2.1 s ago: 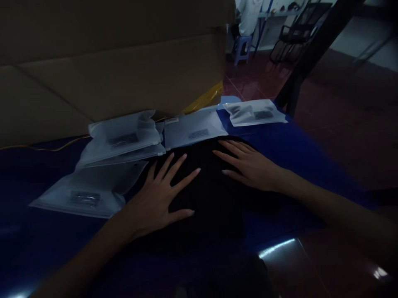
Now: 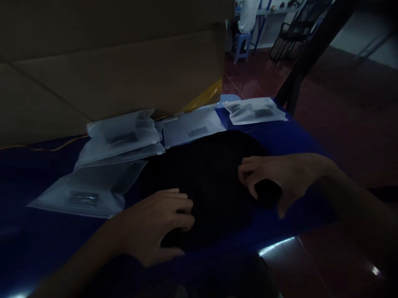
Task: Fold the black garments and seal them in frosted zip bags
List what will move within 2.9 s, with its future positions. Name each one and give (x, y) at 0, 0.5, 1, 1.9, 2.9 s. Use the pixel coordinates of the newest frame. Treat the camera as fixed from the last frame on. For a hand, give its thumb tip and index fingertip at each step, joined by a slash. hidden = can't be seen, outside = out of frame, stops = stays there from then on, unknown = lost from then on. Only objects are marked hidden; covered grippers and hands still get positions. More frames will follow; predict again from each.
black garment: (208, 184) (214, 196) (207, 175) (205, 173) (211, 169)
left hand: (186, 253)/(180, 239) (177, 247)/(160, 241) (137, 144)/(163, 147) (192, 201)/(198, 166) (186, 191)/(197, 168)
right hand: (276, 223)/(260, 200) (268, 204)/(263, 203) (238, 144)/(238, 143) (221, 179)/(207, 162) (234, 152)/(243, 138)

